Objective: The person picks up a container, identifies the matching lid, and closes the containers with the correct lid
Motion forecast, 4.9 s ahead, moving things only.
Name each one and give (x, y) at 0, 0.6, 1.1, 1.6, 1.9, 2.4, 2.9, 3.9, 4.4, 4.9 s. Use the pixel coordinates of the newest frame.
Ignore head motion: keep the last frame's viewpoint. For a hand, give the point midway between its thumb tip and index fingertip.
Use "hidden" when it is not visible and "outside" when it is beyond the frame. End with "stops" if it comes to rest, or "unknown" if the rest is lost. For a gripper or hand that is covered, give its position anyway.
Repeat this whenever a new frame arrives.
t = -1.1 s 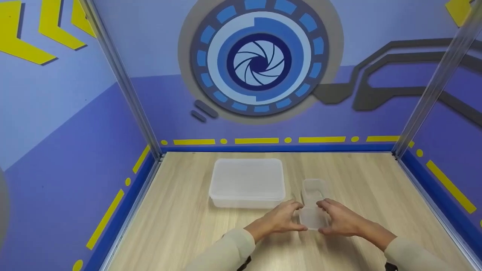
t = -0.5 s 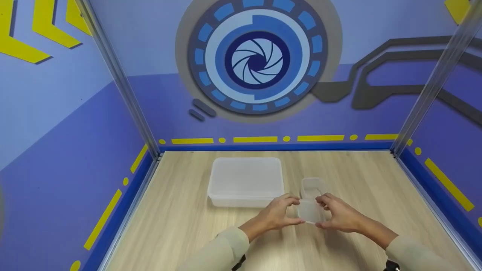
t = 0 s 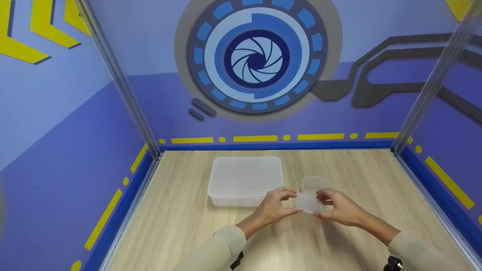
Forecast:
small translucent plastic lid: (309, 202) (306, 196) (305, 191) (305, 189) (305, 188) (304, 186) (306, 186) (312, 179) stops
left hand: (302, 205) (298, 195) (296, 190) (295, 191) (295, 188) (296, 183) (297, 181) (307, 182) stops
right hand: (316, 206) (314, 202) (317, 196) (319, 195) (318, 189) (315, 188) (314, 189) (320, 183) (323, 184) (323, 181)

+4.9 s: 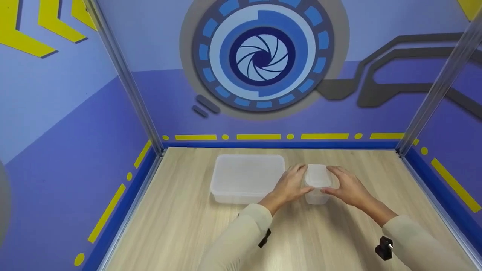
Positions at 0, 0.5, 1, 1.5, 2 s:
small translucent plastic lid: (318, 176) (319, 179) (318, 182) (318, 185) (319, 186)

